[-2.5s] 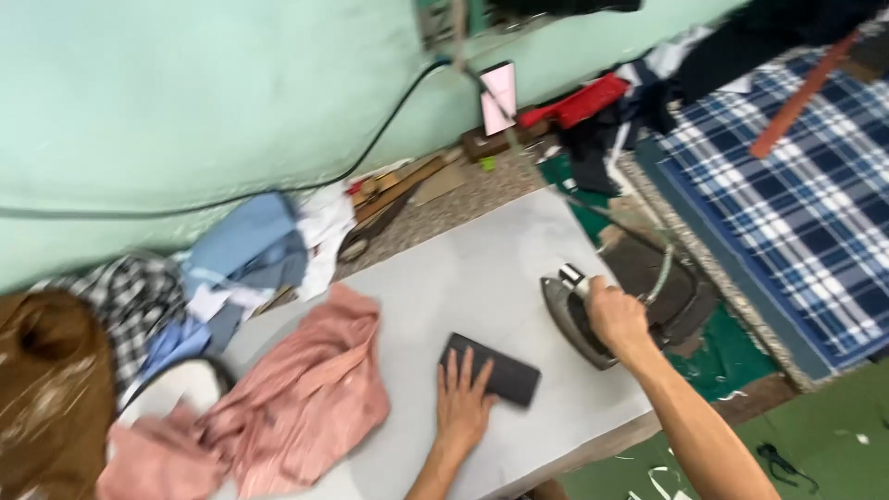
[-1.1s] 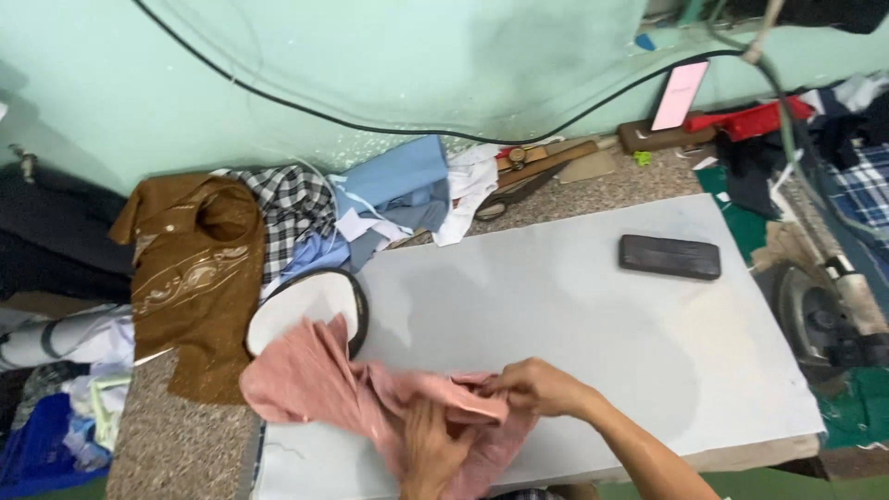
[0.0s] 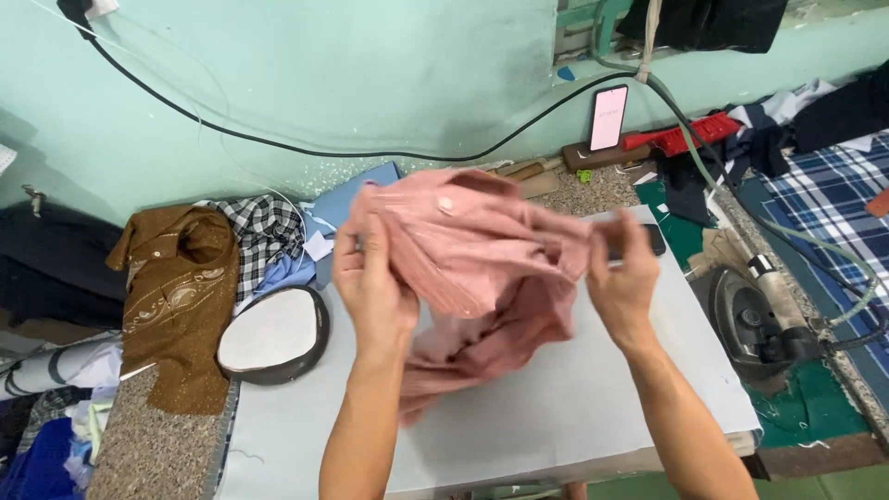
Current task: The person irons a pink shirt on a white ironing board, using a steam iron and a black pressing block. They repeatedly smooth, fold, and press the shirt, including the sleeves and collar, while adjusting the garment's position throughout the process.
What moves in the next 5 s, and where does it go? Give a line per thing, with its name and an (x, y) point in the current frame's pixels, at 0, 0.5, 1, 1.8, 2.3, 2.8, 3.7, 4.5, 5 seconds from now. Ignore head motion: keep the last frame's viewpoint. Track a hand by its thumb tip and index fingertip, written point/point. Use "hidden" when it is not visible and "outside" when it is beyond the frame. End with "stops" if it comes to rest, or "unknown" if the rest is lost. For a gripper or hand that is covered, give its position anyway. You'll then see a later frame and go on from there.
pink shirt: (465, 278) (295, 393) (428, 360) (435, 350) (410, 318) (339, 384) (455, 420) (385, 313) (422, 355)
left hand: (367, 209)/(373, 219) outside (415, 327)/(402, 304) (575, 438)/(520, 388) (423, 288)/(458, 277) (156, 472)/(172, 446) outside outside outside
right hand: (596, 236)/(615, 207) (555, 381)/(544, 390) (608, 339)/(598, 333) (594, 339)/(612, 353) (459, 426)/(452, 376) (491, 392)/(498, 380) (630, 302)/(610, 300) (565, 223)/(552, 213) (615, 331)/(583, 326)

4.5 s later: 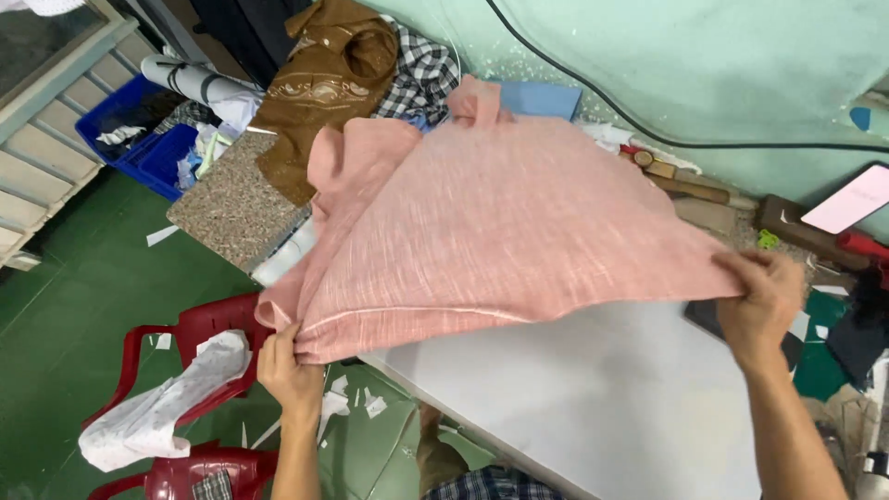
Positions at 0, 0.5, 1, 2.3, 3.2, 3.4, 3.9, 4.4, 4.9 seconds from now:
pink shirt: (479, 229) (474, 285) (476, 281) (463, 276) stops
steam iron: (854, 479) (854, 479) (854, 479) (854, 479) (854, 479) (854, 479) outside (547, 345) (486, 261)
black pressing block: (722, 322) (722, 322) (722, 322) (722, 322) (755, 336) (766, 343) (544, 315) (433, 277) (412, 259)
left hand: (289, 340)/(298, 326) (322, 431)/(330, 419) (466, 401)/(469, 373) (516, 321)/(518, 287) (722, 352)/(758, 320) (737, 359)/(765, 326) (537, 345)/(538, 314) (441, 309)/(431, 278) (429, 283)/(407, 255)
right hand: (720, 275)/(717, 256) (664, 400)/(638, 373) (576, 359)/(567, 337) (522, 291)/(523, 277) outside outside (852, 478)/(864, 480) (541, 325)/(562, 316) (472, 239)/(496, 244)

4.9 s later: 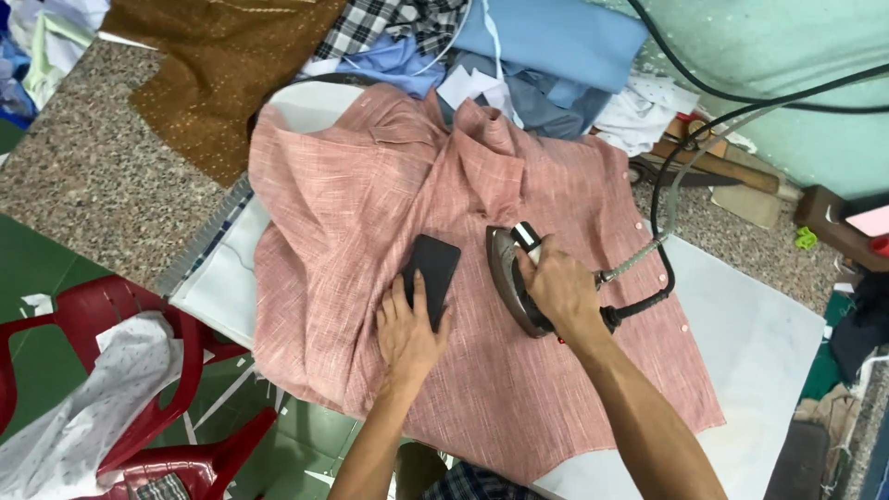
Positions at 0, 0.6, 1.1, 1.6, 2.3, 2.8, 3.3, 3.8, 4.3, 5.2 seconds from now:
steam iron: (525, 281) (530, 279) (529, 297) (507, 267) (515, 269) (515, 264) (548, 359) (595, 426) (605, 447) (675, 429)
black pressing block: (426, 281) (447, 311) (543, 413) (543, 413) (550, 407) (510, 391) (550, 284) (593, 318) (605, 320) (594, 313)
left hand: (449, 310)/(418, 274) (464, 348)/(439, 306) (650, 487)/(661, 471) unknown
right hand: (515, 258)/(544, 263) (518, 253)/(540, 254) (511, 282)/(536, 277) (489, 254)/(515, 239) (499, 259)/(520, 239) (498, 258)/(518, 233) (558, 336)/(574, 353) (650, 420)/(646, 446) (674, 449)/(661, 474) (759, 429)/(743, 453)

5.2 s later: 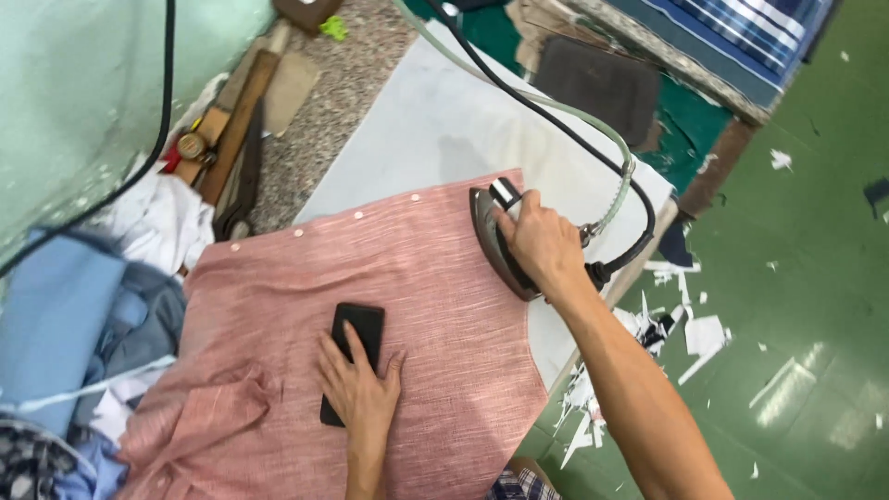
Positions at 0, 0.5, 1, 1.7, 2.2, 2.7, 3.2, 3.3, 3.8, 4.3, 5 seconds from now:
pink shirt: (340, 368) (340, 368) (340, 368) (340, 368) (340, 368) (340, 368) (340, 368) (340, 368) (338, 414) (245, 136) (374, 286)
steam iron: (510, 240) (492, 197) (507, 203) (500, 188) (566, 165) (610, 72) stops
black pressing block: (353, 364) (498, 304) (510, 307) (511, 308) (559, 228) (624, 103) (645, 144) (629, 156) (606, 237) stops
left hand: (397, 351)/(343, 322) (532, 307)/(512, 274) (533, 308)/(515, 275) (538, 306)/(515, 276) (547, 245)/(518, 226) (600, 143)/(560, 131) (605, 233)/(567, 236) (595, 303)/(562, 316) (480, 482)/(464, 492) outside outside
right hand: (494, 207)/(525, 214) (463, 169)/(499, 167) (479, 184)/(505, 175) (474, 172)/(501, 159) (553, 149)/(563, 131) (625, 54)/(624, 15) (605, 165)/(592, 136) (578, 222)/(561, 204) (417, 370)/(418, 368) outside (573, 240)/(536, 203)

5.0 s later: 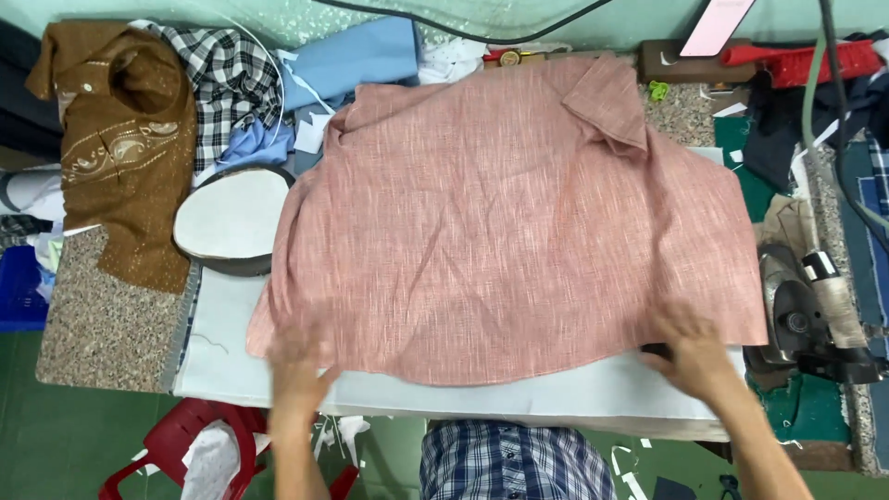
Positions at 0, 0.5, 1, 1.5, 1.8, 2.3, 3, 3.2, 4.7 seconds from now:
pink shirt: (500, 229) (491, 224) (496, 233) (512, 220) (498, 225) (480, 223) stops
steam iron: (803, 308) (803, 308) (803, 308) (803, 308) (803, 308) (803, 308) (807, 307) (793, 311) (398, 372)
black pressing block: (656, 351) (656, 351) (656, 351) (717, 319) (698, 382) (584, 340) (664, 314) (664, 314) hidden
left hand: (344, 364)/(323, 318) (376, 322)/(355, 296) (487, 350)/(471, 326) (729, 367)/(708, 326) (701, 409)/(684, 372) (606, 378)/(580, 351) (665, 331)/(651, 298) (565, 321)/(544, 292) (566, 388)/(558, 372)
right hand: (638, 353)/(644, 306) (532, 321)/(548, 297) (731, 342)/(718, 355) (766, 280)/(766, 304) (738, 320)/(738, 327) (749, 367)/(763, 349) (822, 291)/(827, 284) (790, 303)/(802, 271) (360, 386)/(374, 360)

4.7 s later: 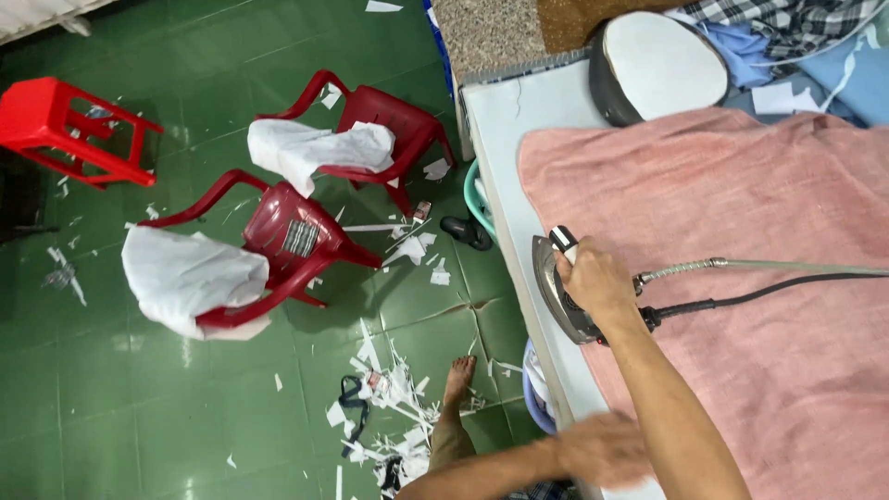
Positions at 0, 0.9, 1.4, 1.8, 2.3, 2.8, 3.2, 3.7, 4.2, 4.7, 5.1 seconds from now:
steam iron: (572, 289) (606, 378) (570, 261) (581, 282) (686, 498) (650, 381) (654, 219) (723, 324) (784, 431) (631, 383) (703, 463)
black pressing block: hidden hidden (469, 365) (520, 207) (598, 359) (588, 217) (538, 209) (653, 244) (740, 278) (646, 243) (639, 290)
right hand: (557, 257)/(581, 262) (593, 351)/(617, 361) (558, 226)/(579, 242) (551, 264)/(576, 267) (658, 484)/(687, 494) (620, 363)/(646, 364) (647, 183)/(662, 204) (741, 293)/(753, 325) (822, 409)/(817, 445) (631, 353)/(643, 375) (744, 452)/(727, 481)

